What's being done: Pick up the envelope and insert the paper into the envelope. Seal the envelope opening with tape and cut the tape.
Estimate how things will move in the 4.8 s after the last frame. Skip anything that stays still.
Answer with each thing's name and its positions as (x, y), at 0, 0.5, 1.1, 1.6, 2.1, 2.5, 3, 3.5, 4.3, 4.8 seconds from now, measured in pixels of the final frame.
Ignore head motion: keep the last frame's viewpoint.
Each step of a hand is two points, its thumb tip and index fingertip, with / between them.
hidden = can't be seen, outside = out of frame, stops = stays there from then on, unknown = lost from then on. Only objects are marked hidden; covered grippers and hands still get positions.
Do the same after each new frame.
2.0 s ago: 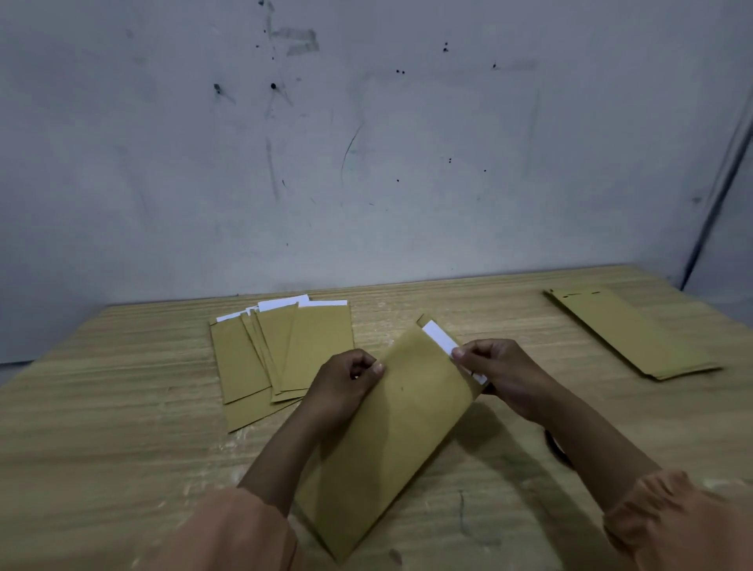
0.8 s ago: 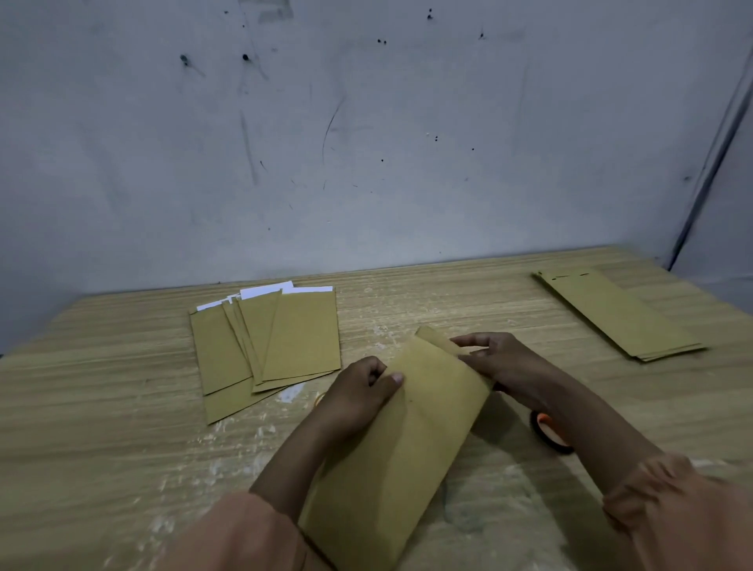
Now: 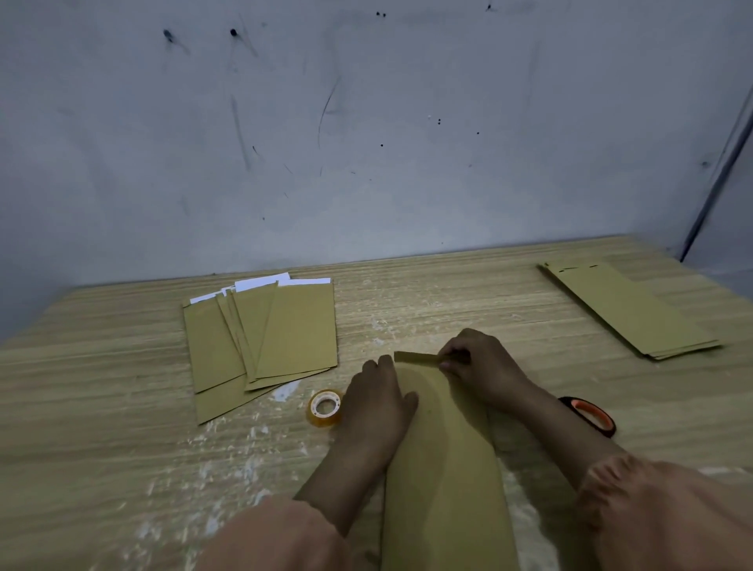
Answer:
roll of clear yellowish tape: (325, 407) (325, 407) (325, 407) (327, 406) (329, 405) (334, 394) (381, 362) (388, 353) (402, 357) (403, 360)
left hand: (414, 381)/(391, 356) (424, 387)/(424, 367) (414, 406)/(413, 408) (383, 409)/(372, 394) (352, 428)/(326, 411) (347, 396)/(341, 393) (390, 368)/(383, 368) (385, 380)/(379, 366) (386, 387)/(393, 370) (410, 354)/(397, 356)
right hand: (442, 358)/(435, 353) (455, 391)/(441, 384) (447, 386)/(421, 356) (420, 390)/(408, 363) (414, 386)/(401, 359) (415, 386)/(404, 355) (430, 354)/(425, 332) (421, 359)/(411, 337) (425, 355)/(407, 342) (432, 347)/(431, 353)

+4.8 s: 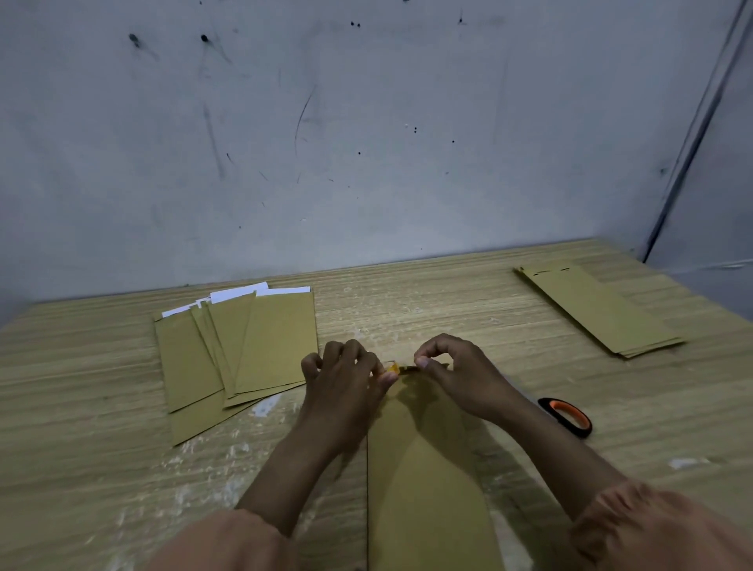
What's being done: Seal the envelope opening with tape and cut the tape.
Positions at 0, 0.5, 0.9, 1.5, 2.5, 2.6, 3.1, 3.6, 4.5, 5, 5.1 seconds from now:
roll of clear yellowish tape: (386, 370) (367, 361) (363, 353) (363, 346) hidden hidden hidden hidden hidden hidden hidden
left hand: (393, 363)/(380, 365) (396, 345)/(376, 367) (386, 340)/(368, 363) (387, 337)/(379, 346) (391, 362)/(371, 368) stops
right hand: (415, 355)/(414, 361) (432, 341)/(432, 353) (444, 341)/(441, 356) (442, 344)/(441, 358) (441, 367)/(452, 379) (441, 366)/(453, 379) (433, 367)/(446, 371) (434, 369)/(449, 375) (432, 369)/(446, 374) (441, 375)/(471, 362) (440, 377)/(474, 365)

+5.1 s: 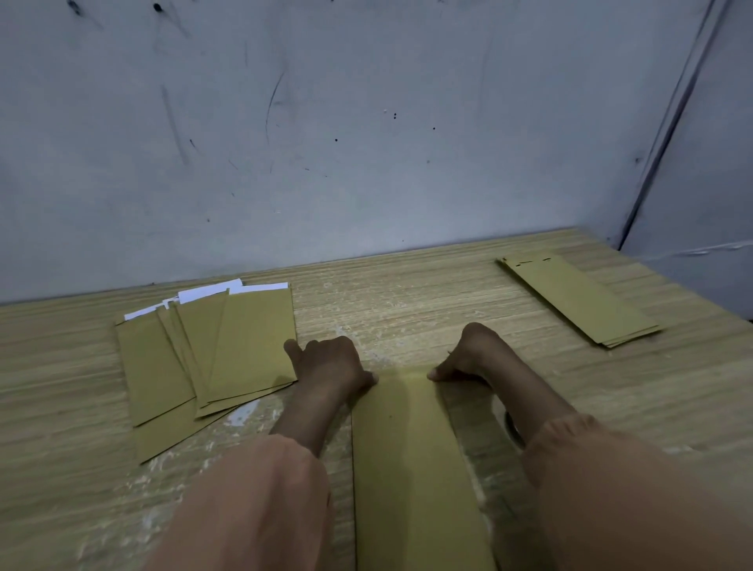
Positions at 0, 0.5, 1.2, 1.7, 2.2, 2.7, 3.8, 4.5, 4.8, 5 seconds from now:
brown envelope: (411, 466) (412, 467) (414, 462) (414, 465) (412, 463) (418, 469) (429, 457) (435, 455) (437, 453) (441, 456)
left hand: (373, 367)/(351, 366) (373, 369)/(350, 369) (367, 363)/(347, 381) (354, 362)/(335, 374) (354, 373)/(322, 384) (332, 374)/(325, 384) (338, 380)/(322, 383) (332, 369)/(320, 394) stops
right hand: (426, 375)/(460, 361) (430, 364)/(478, 338) (373, 368)/(372, 369) (367, 376)/(376, 374) (368, 378)/(377, 375) (358, 377)/(376, 377) (346, 385)/(369, 375) (345, 387)/(375, 368) (349, 389)/(377, 370) (373, 368)/(385, 367)

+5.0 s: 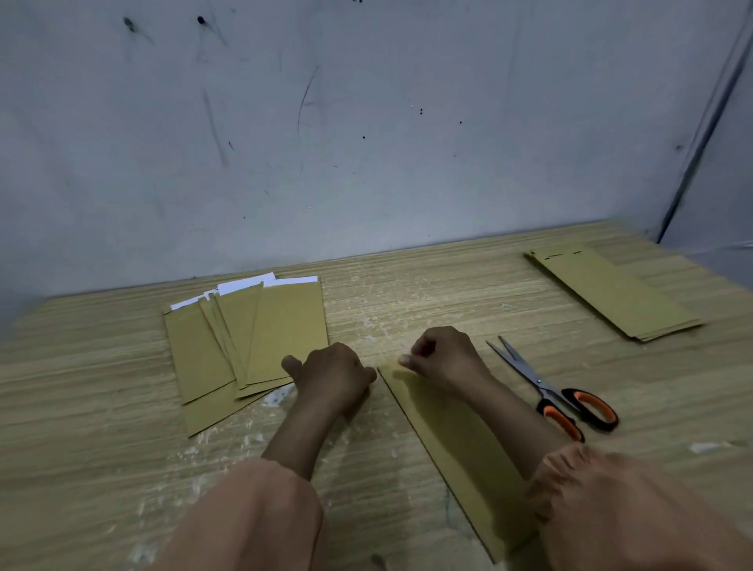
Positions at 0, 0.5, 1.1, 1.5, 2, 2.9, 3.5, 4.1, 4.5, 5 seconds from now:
brown envelope: (467, 439) (490, 455) stops
black and orange scissors: (548, 389) (550, 392) (481, 382) (439, 427) (424, 412) (423, 416) (422, 413) (431, 413) stops
left hand: (364, 360)/(353, 376) (363, 355)/(356, 376) (359, 354)/(352, 371) (359, 351)/(355, 369) (362, 349)/(356, 368) (356, 354)/(349, 372) (356, 354)/(346, 364) (352, 365)/(351, 363) (349, 375)/(348, 372) (354, 373)/(350, 373)
right hand: (400, 356)/(412, 356) (546, 401)/(568, 393) (457, 394)/(463, 393) (426, 404)/(427, 450) (413, 378)/(406, 427) (409, 384)/(406, 429) (402, 379)/(404, 427) (421, 382)/(414, 436) (416, 390)/(416, 441) (411, 390)/(414, 440)

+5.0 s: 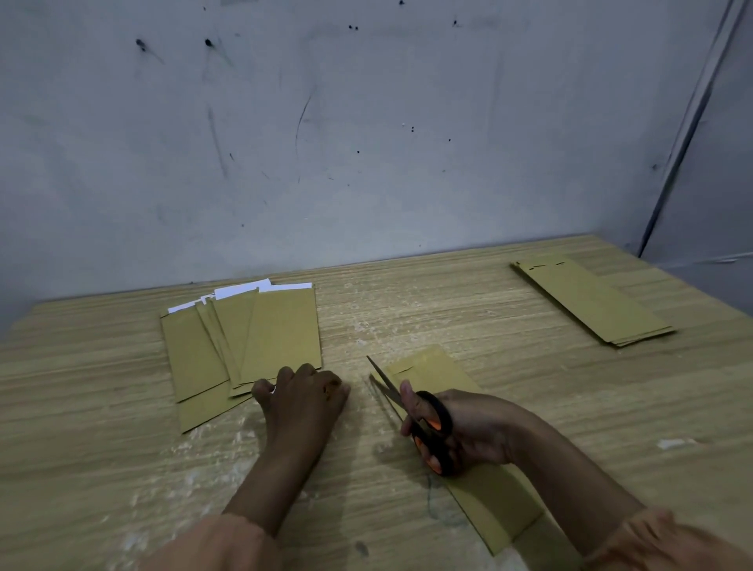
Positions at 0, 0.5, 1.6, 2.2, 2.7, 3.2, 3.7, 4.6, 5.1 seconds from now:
brown envelope: (460, 436) (460, 436) (460, 436) (465, 423) (457, 422) (458, 424) (452, 421) (455, 424) (453, 415)
roll of clear yellowish tape: (328, 389) (330, 378) (314, 393) stops
black and orange scissors: (413, 412) (412, 413) (519, 367) (525, 382) stops
left hand: (344, 373)/(340, 374) (341, 367)/(339, 362) (383, 366)/(376, 362) (378, 360)/(392, 362) (388, 360)/(387, 363) (389, 361)/(380, 355) (385, 343)/(388, 342) (408, 338)/(400, 332) (391, 325)/(389, 336)
right hand: (395, 384)/(399, 435) (393, 384)/(399, 436) (514, 378)/(532, 366) (402, 361)/(420, 363) (411, 365)/(424, 360) (424, 351)/(427, 333) (449, 333)/(449, 330) (454, 323)/(447, 333) (467, 314)/(456, 327)

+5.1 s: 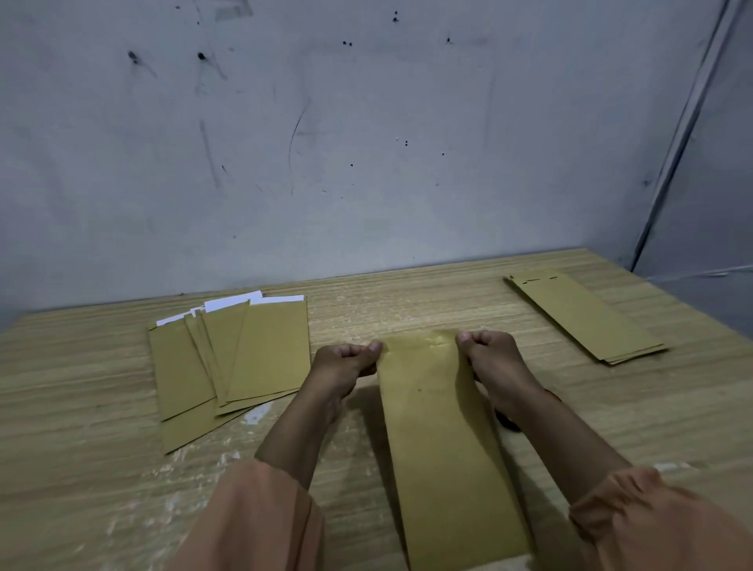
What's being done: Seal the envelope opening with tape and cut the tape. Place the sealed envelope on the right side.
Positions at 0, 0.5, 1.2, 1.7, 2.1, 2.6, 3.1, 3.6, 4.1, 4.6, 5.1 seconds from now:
brown envelope: (442, 440) (456, 438) (505, 345) (574, 317) (577, 313) stops
brown envelope: (271, 346) (271, 346) (271, 346) (271, 346) (271, 346) (271, 346) (271, 346) (272, 332) (333, 341) (343, 413) (342, 464)
white paper sheet: (278, 299) (278, 299) (278, 299) (278, 299) (278, 299) (278, 299) (278, 299) (273, 275) (386, 270) (426, 351) hidden
left hand: (382, 343)/(379, 355) (392, 335)/(394, 352) (457, 303)/(461, 307) (532, 300)/(527, 296) (540, 302)/(540, 298) (439, 292)/(439, 295) (298, 334)/(263, 328) (250, 320)/(231, 319) (303, 308)/(306, 300) (309, 356)/(317, 375) (347, 381)/(339, 401)
right hand: (459, 332)/(448, 345) (451, 331)/(454, 345) (511, 317)/(520, 306) (589, 291)/(595, 287) (591, 293)/(599, 290) (476, 292)/(478, 288) (330, 348)/(339, 342) (297, 345)/(302, 334) (391, 265)/(386, 272) (419, 348)/(404, 333) (412, 394)/(401, 356)

